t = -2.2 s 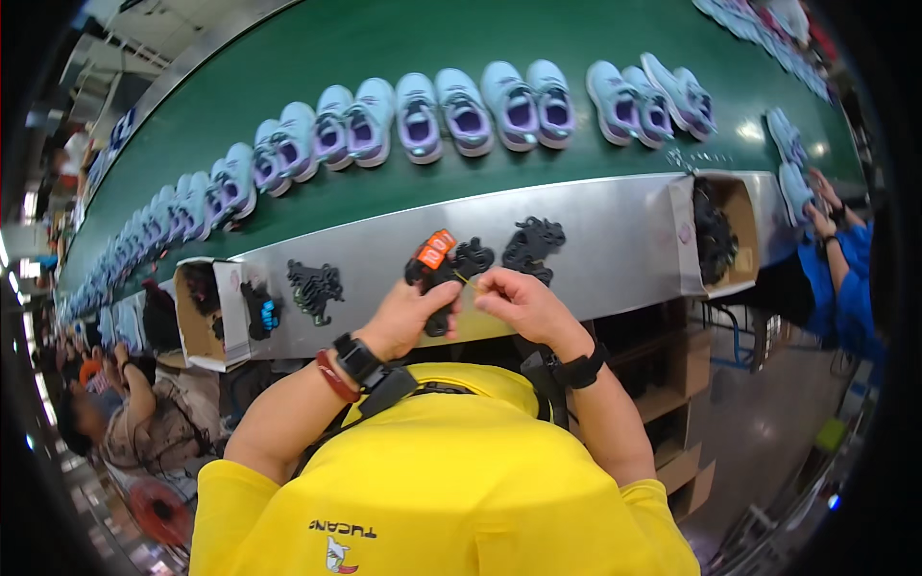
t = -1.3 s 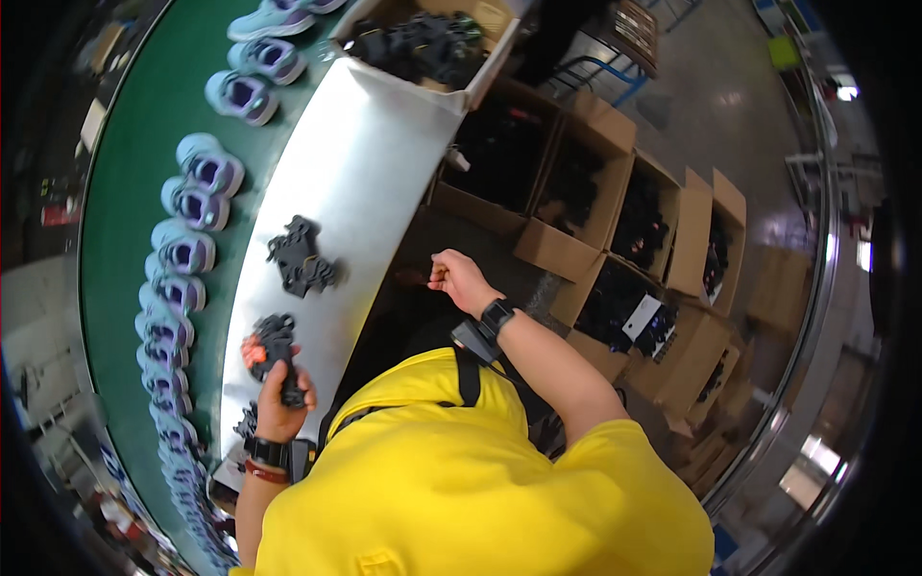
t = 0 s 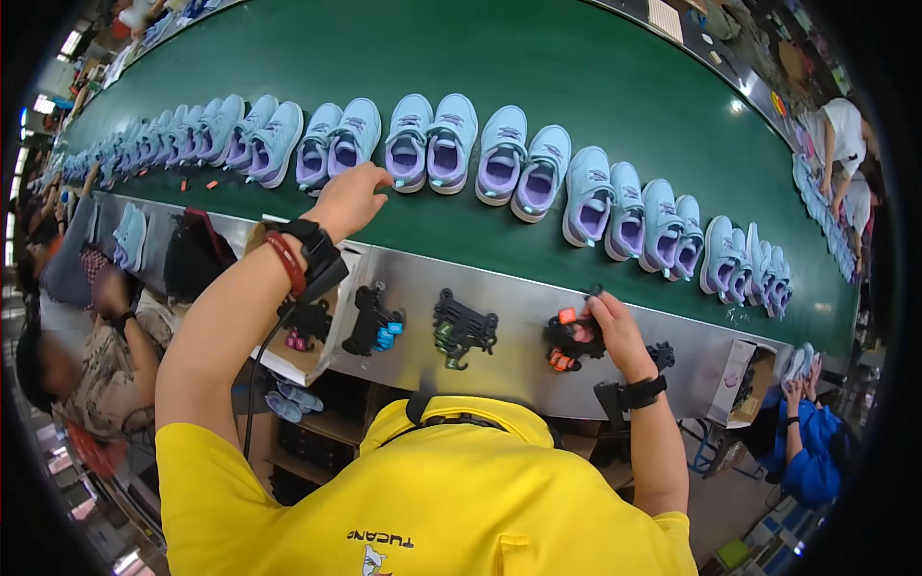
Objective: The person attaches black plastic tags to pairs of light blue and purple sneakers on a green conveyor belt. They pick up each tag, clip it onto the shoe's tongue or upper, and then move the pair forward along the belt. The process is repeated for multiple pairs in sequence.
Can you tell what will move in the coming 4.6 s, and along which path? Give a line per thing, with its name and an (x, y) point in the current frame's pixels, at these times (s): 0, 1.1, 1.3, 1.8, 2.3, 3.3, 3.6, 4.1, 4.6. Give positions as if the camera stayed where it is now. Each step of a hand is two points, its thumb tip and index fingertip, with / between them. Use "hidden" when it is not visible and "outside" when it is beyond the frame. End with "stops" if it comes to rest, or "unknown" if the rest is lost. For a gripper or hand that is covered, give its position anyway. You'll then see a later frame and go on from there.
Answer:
bundle of black tags with orange labels: (573, 336) (642, 365) stops
black tag with orange label: hidden (399, 215) (401, 199) (406, 195) (410, 195) (418, 198) (420, 195) (420, 199) hidden
light blue and purple sneaker: (409, 141) (411, 142) (405, 142) (396, 152) (396, 155) (395, 158) (395, 159) (399, 155) (412, 141)
left hand: (379, 201)/(385, 185) (395, 207)/(422, 190) (390, 207)/(417, 190) (382, 212)/(401, 203) (381, 212)/(401, 204) (386, 213)/(407, 205) (386, 212)/(405, 206) (394, 211)/(415, 204) (446, 206)/(476, 184)
right hand: (582, 302)/(578, 312) (411, 215)/(406, 225) (447, 185)/(446, 181) (440, 196)/(448, 188) (443, 191)/(446, 192) (451, 191)/(454, 195) (457, 189)/(458, 193) (451, 190)/(454, 190) (626, 264)/(630, 264)

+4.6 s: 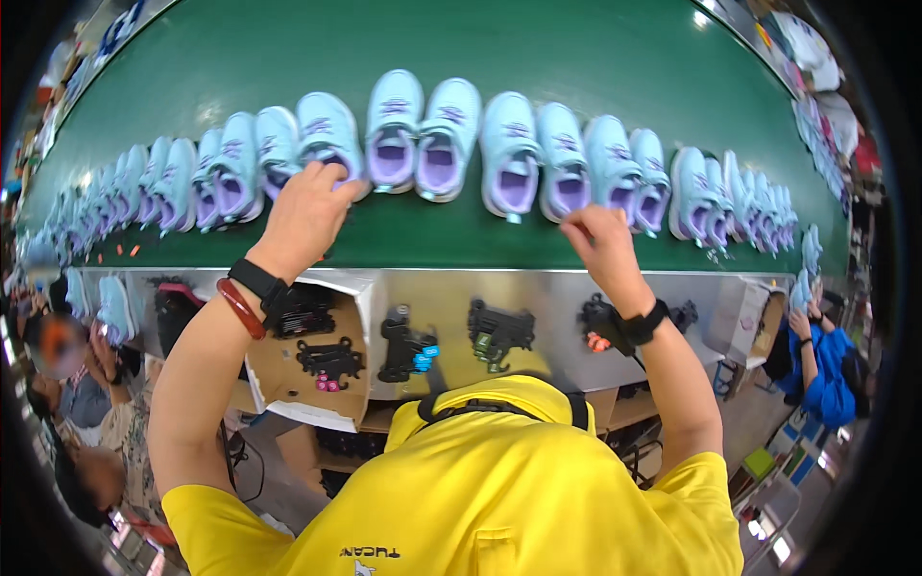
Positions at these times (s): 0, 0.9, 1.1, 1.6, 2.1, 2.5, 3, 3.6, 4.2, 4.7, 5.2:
black tag with orange label: hidden hidden (631, 306) (448, 222) (441, 232) (444, 222) (444, 221) (447, 222) (446, 215) (439, 241) (427, 214)
light blue and purple sneaker: (393, 130) (412, 142) (406, 144) (390, 151) (391, 152) (389, 153) (390, 153) (390, 153) (388, 153) (388, 157) (398, 145)
left hand: (335, 211)/(362, 177) (400, 206)/(418, 174) (404, 203)/(409, 192) (407, 209)/(408, 199) (407, 206)/(407, 198) (405, 206)/(407, 197) (405, 209)/(406, 197) (403, 208)/(404, 198) (403, 209)/(405, 198) (403, 211)/(404, 200) (395, 223)/(420, 195)
right hand: (566, 229)/(571, 229) (627, 312)/(628, 304) (628, 311)/(629, 304) (457, 237)/(451, 217) (449, 244)/(444, 220) (452, 241)/(448, 215) (452, 242)/(448, 216) (453, 242)/(448, 216) (454, 236)/(448, 211) (446, 243)/(433, 228) (462, 194)/(456, 192)

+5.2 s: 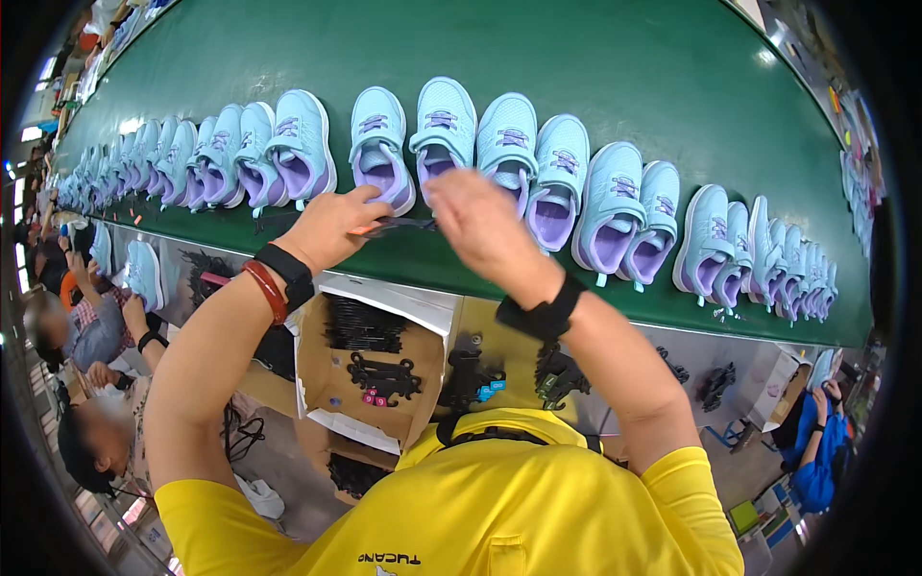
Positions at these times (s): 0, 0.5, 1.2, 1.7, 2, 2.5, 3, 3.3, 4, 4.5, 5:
black tag with orange label: (392, 226) (400, 224) (381, 224) (367, 225) (358, 225) stops
black tag with orange label: hidden hidden hidden (689, 375) (572, 305) (463, 274) (456, 261) (458, 274) (474, 249) (472, 245) (505, 265)
light blue and purple sneaker: (380, 148) (373, 155) (365, 145) (360, 138) stops
light blue and purple sneaker: (445, 138) (441, 137) (429, 137) (419, 136) stops
light blue and purple sneaker: (506, 148) (506, 148) (506, 148) (497, 171) (483, 167) (468, 164) (468, 157) (466, 157) (455, 156) (446, 159) (440, 144)
light blue and purple sneaker: (558, 180) (558, 180) (558, 180) (558, 180) (558, 180) (558, 180) (558, 180) (558, 180) (522, 165) (515, 157) (501, 167)
left hand: (370, 228)/(399, 203) (365, 228)/(394, 211) (405, 214)/(433, 199) (452, 232)/(468, 220) (451, 229)/(464, 220) (446, 227)/(457, 217) (444, 216)/(455, 203) (444, 212)/(455, 199) (421, 241)/(455, 227) (423, 241)/(442, 232) (439, 232)/(482, 220)
right hand: (433, 210)/(429, 206) (444, 217)/(451, 206) (661, 297)/(665, 293) (676, 378)/(684, 367) (574, 303)/(570, 312) (467, 272)/(468, 289) (454, 263)/(454, 282) (459, 269)/(465, 289) (521, 247)/(527, 234) (513, 237)/(517, 231) (650, 255)/(652, 243)

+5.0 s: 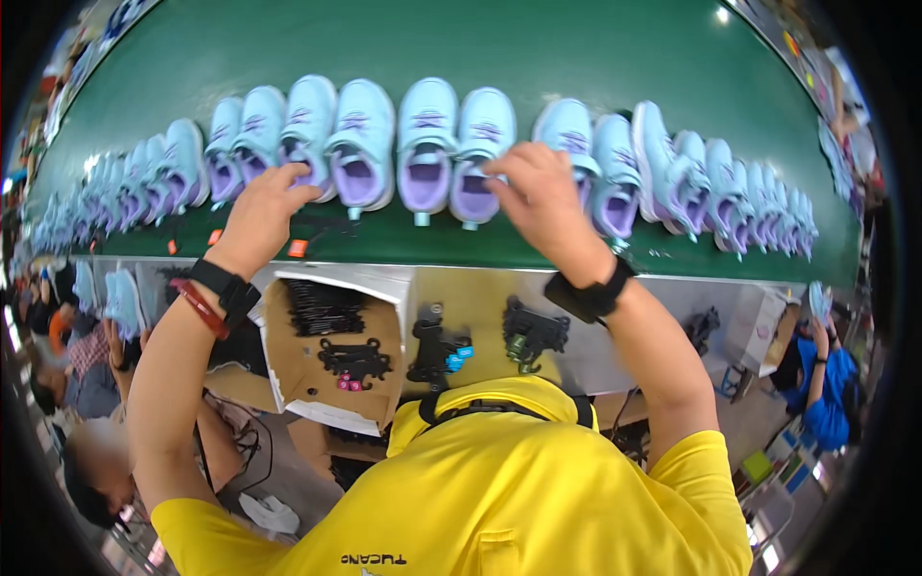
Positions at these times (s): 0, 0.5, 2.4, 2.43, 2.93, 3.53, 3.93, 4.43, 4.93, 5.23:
black tag with orange label: hidden hidden (452, 243) (453, 236) (437, 214) (436, 218) (441, 216) (447, 217) (450, 217) (476, 224)
light blue and purple sneaker: (428, 147) (421, 129) (429, 138) (432, 136) (408, 147) (406, 151) (406, 152) (407, 154) (411, 147) (418, 121)
light blue and purple sneaker: (483, 156) (484, 151) (493, 140) (493, 140) (486, 131) (476, 123) (481, 123) (489, 119) (489, 114) (465, 139)
left hand: (292, 212)/(326, 194) (446, 214)/(456, 195) (429, 201)/(442, 190) (428, 205)/(448, 190) (394, 224)/(414, 210) (397, 226)/(414, 216) (402, 226)/(414, 219) (405, 225)/(418, 217) (407, 228)/(429, 213) (403, 213)/(453, 183)
right hand: (495, 191)/(490, 177) (638, 334)/(646, 319) (463, 244)/(451, 247) (464, 240)/(451, 247) (489, 209)/(493, 200) (480, 200)/(484, 199) (488, 198)/(492, 197) (488, 195)/(493, 194) (486, 193)/(481, 184) (599, 209)/(600, 202)

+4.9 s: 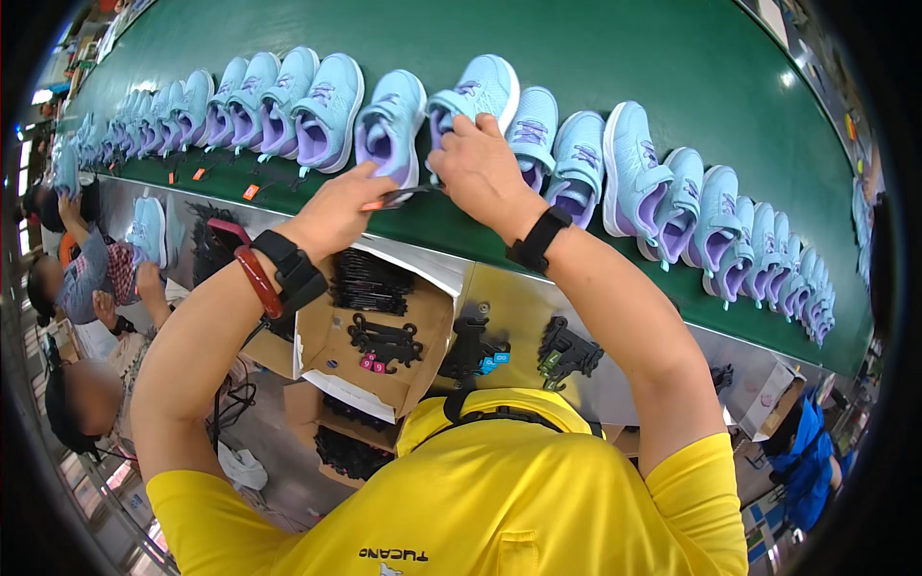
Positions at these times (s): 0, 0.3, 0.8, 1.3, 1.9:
black tag with orange label: hidden hidden (663, 368) (642, 347) (526, 255)
light blue and purple sneaker: (389, 127) (394, 103) stops
light blue and purple sneaker: (475, 105) (444, 126) stops
light blue and purple sneaker: (532, 135) (532, 135) (532, 153) stops
left hand: (368, 201)/(393, 189) (363, 185)/(415, 163) (503, 221)/(506, 197) (493, 214)/(502, 207) (498, 224)/(505, 210)
right hand: (452, 179)/(447, 169) (559, 209)/(560, 201) (658, 378)/(677, 352) (650, 343)/(649, 339) (534, 250)/(537, 254)

